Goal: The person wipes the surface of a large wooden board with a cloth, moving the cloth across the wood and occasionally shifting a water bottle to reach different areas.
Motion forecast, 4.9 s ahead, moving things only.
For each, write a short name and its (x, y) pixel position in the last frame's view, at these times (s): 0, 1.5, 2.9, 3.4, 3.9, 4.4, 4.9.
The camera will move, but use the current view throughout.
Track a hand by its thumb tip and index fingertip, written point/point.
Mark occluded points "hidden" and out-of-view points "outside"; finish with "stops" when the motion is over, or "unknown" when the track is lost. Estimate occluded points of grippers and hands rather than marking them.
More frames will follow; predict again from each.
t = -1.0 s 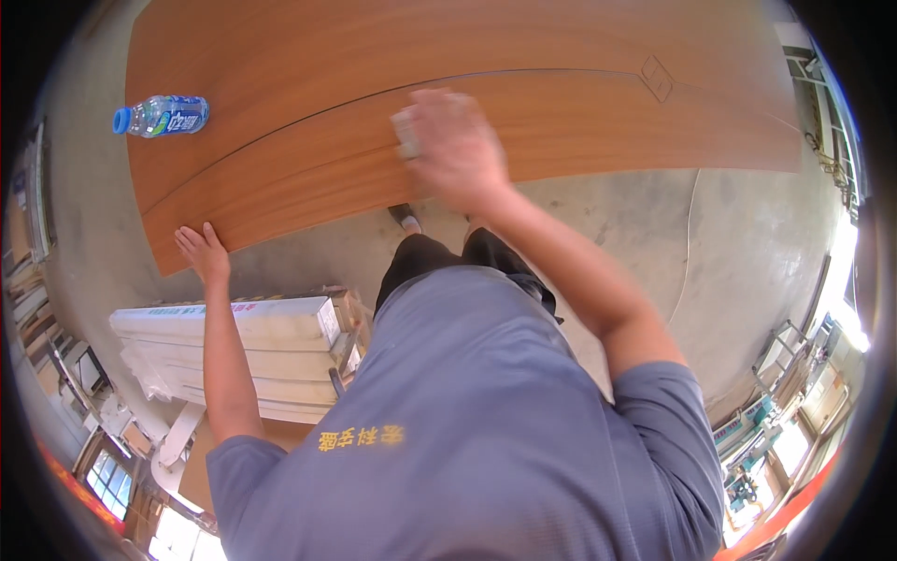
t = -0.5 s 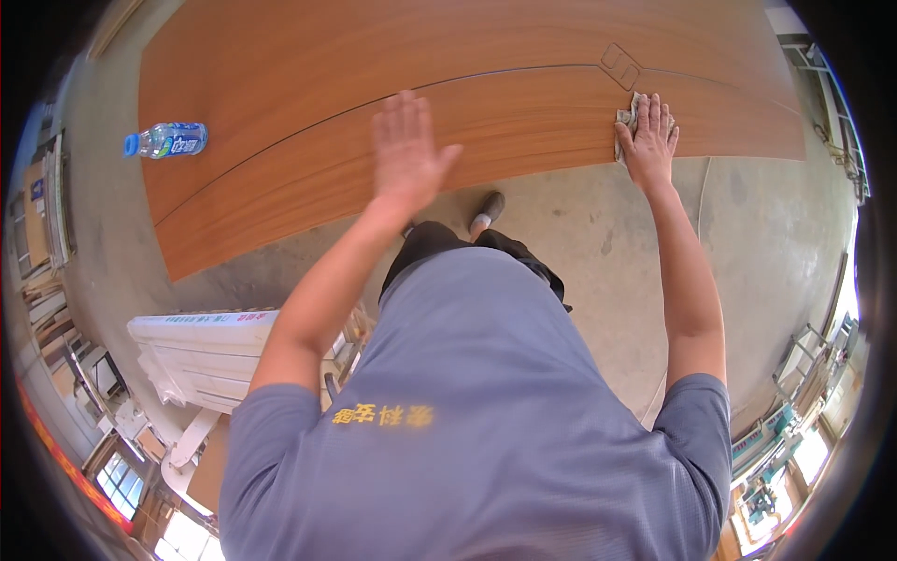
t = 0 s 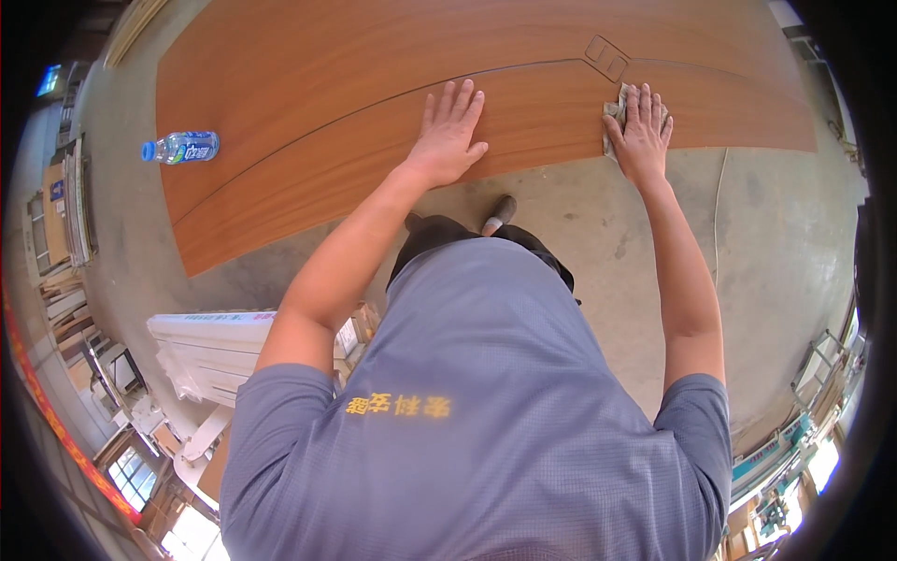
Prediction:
grey wiping cloth: hidden (609, 124) (596, 46) (274, 108) (344, 14) (699, 11) (453, 106)
plastic water bottle with blue cap: (182, 147) (182, 147) (182, 147) (173, 149) (213, 125) (328, 27) (359, 9)
left hand: (484, 143)/(478, 91) (482, 131)/(473, 98) (322, 114)/(288, 102) (212, 152)/(181, 157) (250, 137)/(227, 135) (341, 68)/(297, 70) (364, 45)/(342, 44)

